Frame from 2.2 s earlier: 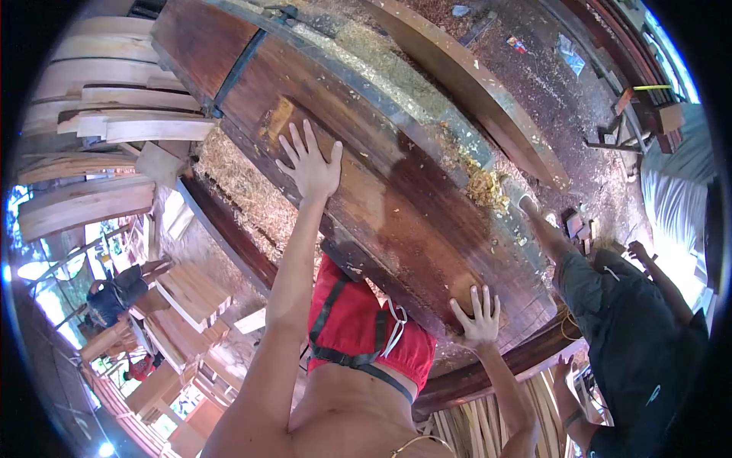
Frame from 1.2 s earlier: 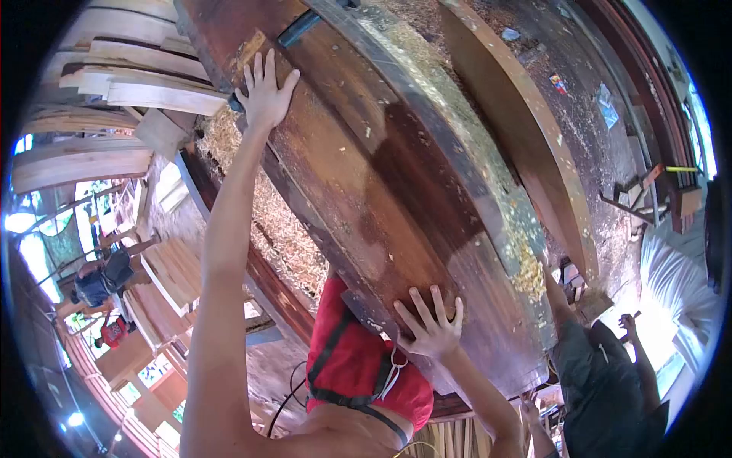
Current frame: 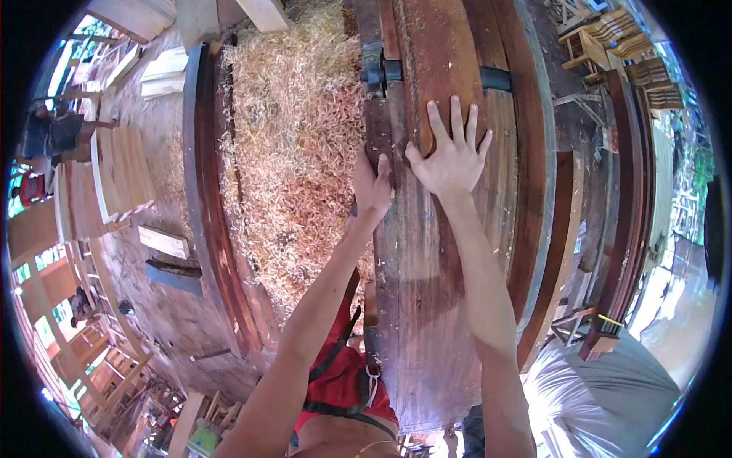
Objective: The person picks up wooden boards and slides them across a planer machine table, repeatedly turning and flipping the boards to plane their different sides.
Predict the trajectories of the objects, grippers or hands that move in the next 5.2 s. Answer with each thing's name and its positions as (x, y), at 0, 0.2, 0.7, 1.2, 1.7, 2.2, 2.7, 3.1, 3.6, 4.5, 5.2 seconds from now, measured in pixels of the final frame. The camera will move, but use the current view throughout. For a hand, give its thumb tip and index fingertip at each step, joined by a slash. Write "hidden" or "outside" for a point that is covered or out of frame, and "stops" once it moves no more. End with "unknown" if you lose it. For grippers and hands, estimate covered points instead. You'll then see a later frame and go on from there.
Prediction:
brown wooden board with pale planed face: (440, 40) (434, 26) (428, 9) outside outside (499, 179) (460, 294) (447, 329) (449, 292) (455, 115) (440, 47)
left hand: (382, 155)/(369, 141) (383, 156)/(369, 142) (386, 156)/(366, 141) (385, 154)/(361, 141) (384, 154)/(359, 142) (460, 20)/(423, 45) (434, 309)/(429, 267) (476, 278)/(476, 231) (478, 207)/(483, 163) (426, 52)/(396, 19) (376, 154)/(366, 146)
right hand: (413, 144)/(433, 101) (410, 111)/(429, 72) (406, 60)/(423, 27) (394, 7)/outside outside (501, 371)/(502, 299) (408, 432)/(440, 415) (400, 416)/(426, 400) (404, 388)/(426, 373) (423, 258)/(454, 216) (414, 138)/(447, 98)

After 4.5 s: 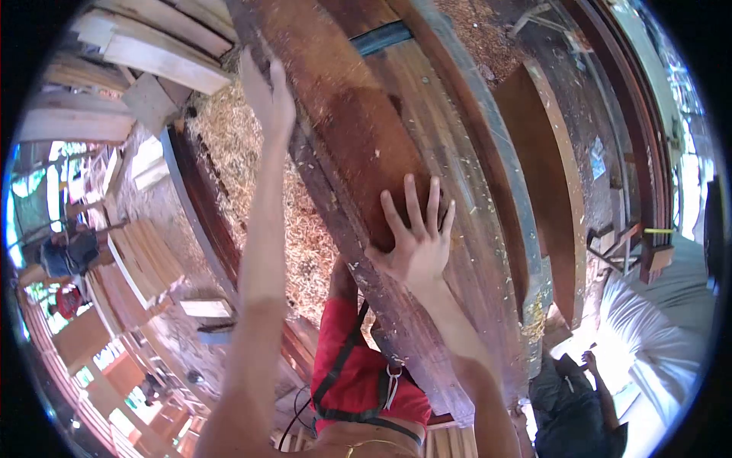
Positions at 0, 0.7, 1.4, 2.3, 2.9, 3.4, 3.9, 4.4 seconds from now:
brown wooden board with pale planed face: (337, 97) (293, 46) (286, 25) outside (272, 118) (382, 222) (432, 268) (430, 259)
left hand: (277, 60)/(245, 50) (304, 168)/(301, 163) (304, 166)/(299, 162) (305, 167)/(294, 166) (235, 128)/(241, 124) (364, 214)/(338, 179) (446, 245)/(393, 193) (442, 179)/(418, 126)
right hand: (376, 250)/(384, 196) (318, 139)/(324, 86) (286, 66)/(293, 25) (257, 37)/outside (443, 321)/(427, 241) (428, 411)/(460, 379) (445, 405)/(464, 383) (437, 383)/(453, 363)

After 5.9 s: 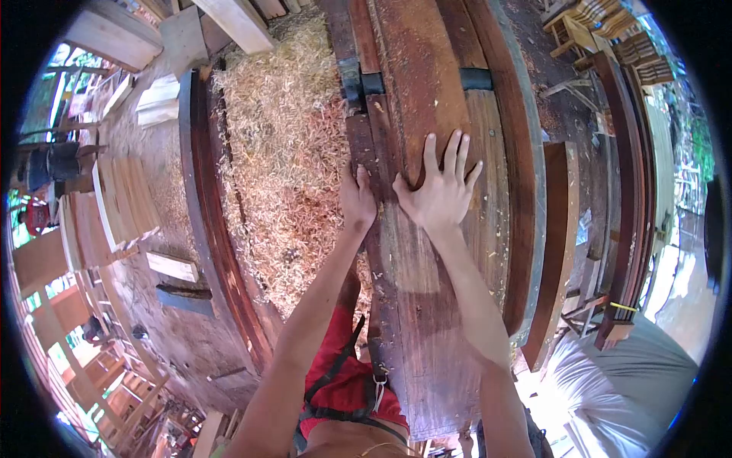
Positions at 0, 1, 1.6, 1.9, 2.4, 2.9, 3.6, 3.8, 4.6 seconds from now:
brown wooden board with pale planed face: (421, 63) (396, 13) outside outside (480, 229) (465, 258) (477, 263) (456, 267) (448, 319)
left hand: (359, 167)/(352, 157) (360, 168)/(352, 157) (361, 168)/(348, 160) (360, 166)/(345, 156) (352, 163)/(343, 147) (522, 114)/(478, 97) (499, 125)/(431, 83) (444, 173)/(415, 150) (482, 269)/(481, 226)
right hand: (403, 177)/(434, 134) (379, 49)/(405, 19) (367, 29)/outside outside (533, 388)/(513, 347) (485, 388)/(470, 348) (466, 409)/(480, 346) (428, 411)/(468, 374) (422, 409)/(442, 394)

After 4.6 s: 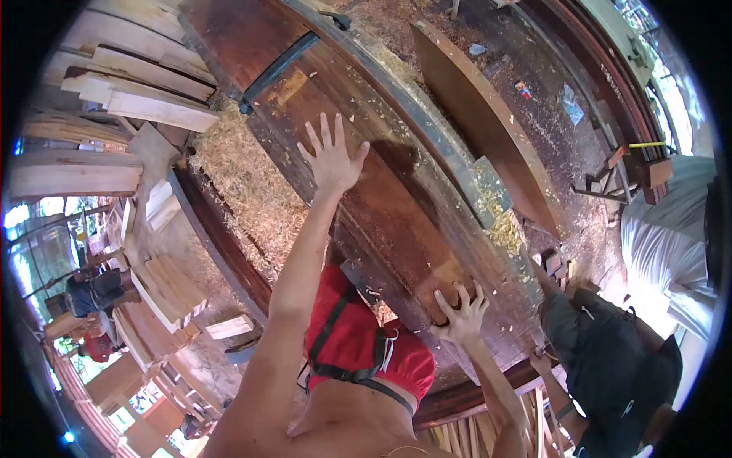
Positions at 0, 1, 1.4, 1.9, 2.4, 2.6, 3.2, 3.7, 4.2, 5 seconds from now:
brown wooden board with pale planed face: (368, 200) (311, 120) (294, 96) (275, 89) (261, 76) (251, 72) (240, 63) (232, 51) (224, 47) (213, 38)
right hand: (434, 324)/(436, 293) (358, 234)/(356, 193) (335, 205)/(334, 165) (310, 171)/(310, 138) (285, 137)/(282, 106) (274, 124)/(273, 95) (254, 99)/(256, 76) (242, 83)/(245, 61) (232, 72)/(237, 51) (228, 74)/(231, 37)

